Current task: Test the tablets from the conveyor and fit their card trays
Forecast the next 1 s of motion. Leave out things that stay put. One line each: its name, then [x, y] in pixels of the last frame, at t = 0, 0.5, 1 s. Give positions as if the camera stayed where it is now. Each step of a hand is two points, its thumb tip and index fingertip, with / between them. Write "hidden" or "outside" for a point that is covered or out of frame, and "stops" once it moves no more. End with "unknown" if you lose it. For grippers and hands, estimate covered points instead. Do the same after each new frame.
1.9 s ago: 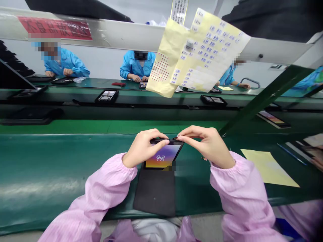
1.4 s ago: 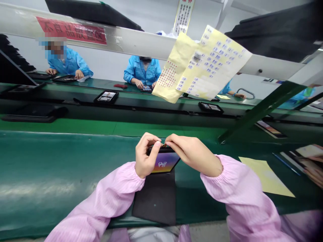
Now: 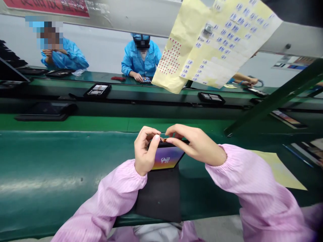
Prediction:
tablet with colourful lit screen: [166, 157] [161, 154] [174, 158]
small card with orange tab: [164, 140] [156, 125] [168, 129]
left hand: [157, 136]/[159, 134] [147, 133]/[161, 137] [158, 138]/[172, 141]
right hand: [171, 138]/[169, 136] [174, 186]/[178, 168] [195, 164]/[192, 154]

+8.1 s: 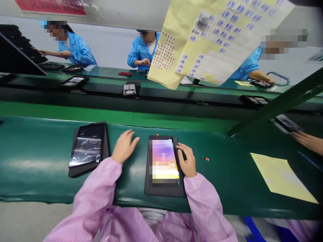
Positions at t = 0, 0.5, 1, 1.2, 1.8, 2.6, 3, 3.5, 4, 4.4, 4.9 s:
tablet with colourful lit screen: [164, 161] [161, 163] [162, 167] [164, 164] [164, 156] [148, 137] [137, 145] [137, 143] [137, 145] [141, 146] [145, 163]
small card with orange tab: [157, 134] [157, 136] [157, 140] [157, 138] [162, 128] [136, 125] [105, 135] [100, 140] [103, 139] [112, 132] [147, 137]
left hand: [135, 139]/[134, 134] [150, 132]/[155, 138] [152, 137]/[153, 143] [151, 135]/[153, 142] [155, 131]/[160, 131] [126, 137]/[132, 129] [104, 151]/[103, 135] [104, 162]/[101, 143] [105, 157]/[101, 140] [107, 148]/[111, 134] [129, 145]/[139, 139]
right hand: [180, 151]/[176, 148] [154, 168]/[157, 155] [165, 205]/[180, 177] [164, 203]/[187, 173] [167, 190]/[189, 164] [138, 150]/[151, 132] [113, 183]/[124, 154] [113, 182]/[131, 152] [128, 164]/[146, 143] [143, 175]/[145, 157] [150, 140]/[149, 139]

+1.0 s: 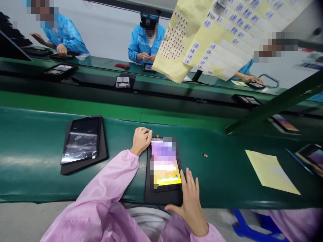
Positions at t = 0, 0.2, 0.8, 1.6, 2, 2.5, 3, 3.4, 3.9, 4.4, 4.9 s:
tablet with colourful lit screen: [165, 163] [166, 160] [167, 152] [151, 132] [138, 141] [139, 138] [139, 140] [142, 141] [154, 155] stops
small card with orange tab: [157, 135] [157, 134] [163, 123] [137, 119] [104, 128] [99, 134] [101, 132] [111, 126] [151, 131] hidden hidden
left hand: [152, 132]/[153, 138] [151, 130]/[154, 137] [156, 126]/[161, 126] [127, 132]/[133, 123] [103, 146]/[101, 128] [103, 158]/[100, 137] [104, 153]/[100, 134] [106, 142]/[111, 127] [131, 140]/[142, 134] [135, 149]/[146, 140] [135, 147]/[145, 139]
right hand: [166, 200]/[181, 172] [164, 199]/[188, 169] [167, 185]/[189, 160] [140, 145]/[153, 127] [116, 181]/[126, 150] [114, 179]/[133, 148] [130, 160]/[149, 138] [147, 171]/[149, 153] [156, 134]/[153, 133] [157, 141]/[156, 145] [156, 140]/[155, 142]

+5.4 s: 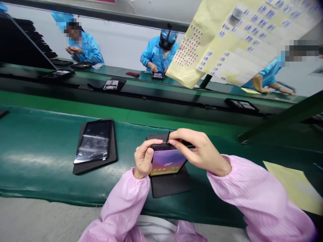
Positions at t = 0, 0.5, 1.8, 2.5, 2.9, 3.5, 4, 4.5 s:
tablet with colourful lit screen: [167, 161] [167, 160] hidden [186, 113] stops
black foam pad: [170, 182] [170, 182] hidden [185, 122] stops
tablet with dark film-covered screen: [94, 141] [94, 141] [94, 141] [121, 145] [162, 152] [170, 134] stops
black foam pad: [96, 165] [96, 165] [96, 165] [128, 166] [165, 177] [169, 166] stops
left hand: [149, 149]/[160, 141] [149, 147]/[158, 140] [168, 134]/[160, 120] [118, 144]/[115, 138] [159, 148]/[156, 137] [164, 133]/[162, 126] [156, 133]/[158, 130] [154, 127]/[161, 130]

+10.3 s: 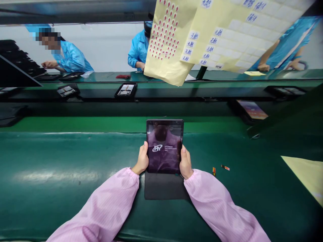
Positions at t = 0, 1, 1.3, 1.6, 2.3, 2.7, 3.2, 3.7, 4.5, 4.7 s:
small card with orange tab: [214, 171] [214, 171] [214, 171] [214, 171] [214, 171] [214, 171] [214, 173] [215, 174] [211, 145] [179, 119]
left hand: [145, 139]/[151, 146] [148, 142]/[154, 149] [146, 143]/[154, 150] [146, 142]/[153, 150] [148, 140]/[153, 149] [148, 140]/[153, 150] [149, 111]/[159, 118] [165, 119]/[163, 119] [159, 114]/[160, 119] [157, 115]/[158, 119]
right hand: [183, 147]/[173, 139] [184, 147]/[174, 142] [184, 147]/[174, 142] [184, 146]/[174, 141] [184, 145]/[172, 140] [184, 145]/[172, 139] [201, 154]/[199, 152] [213, 168]/[215, 170] [211, 140]/[212, 137] [179, 114]/[180, 111]

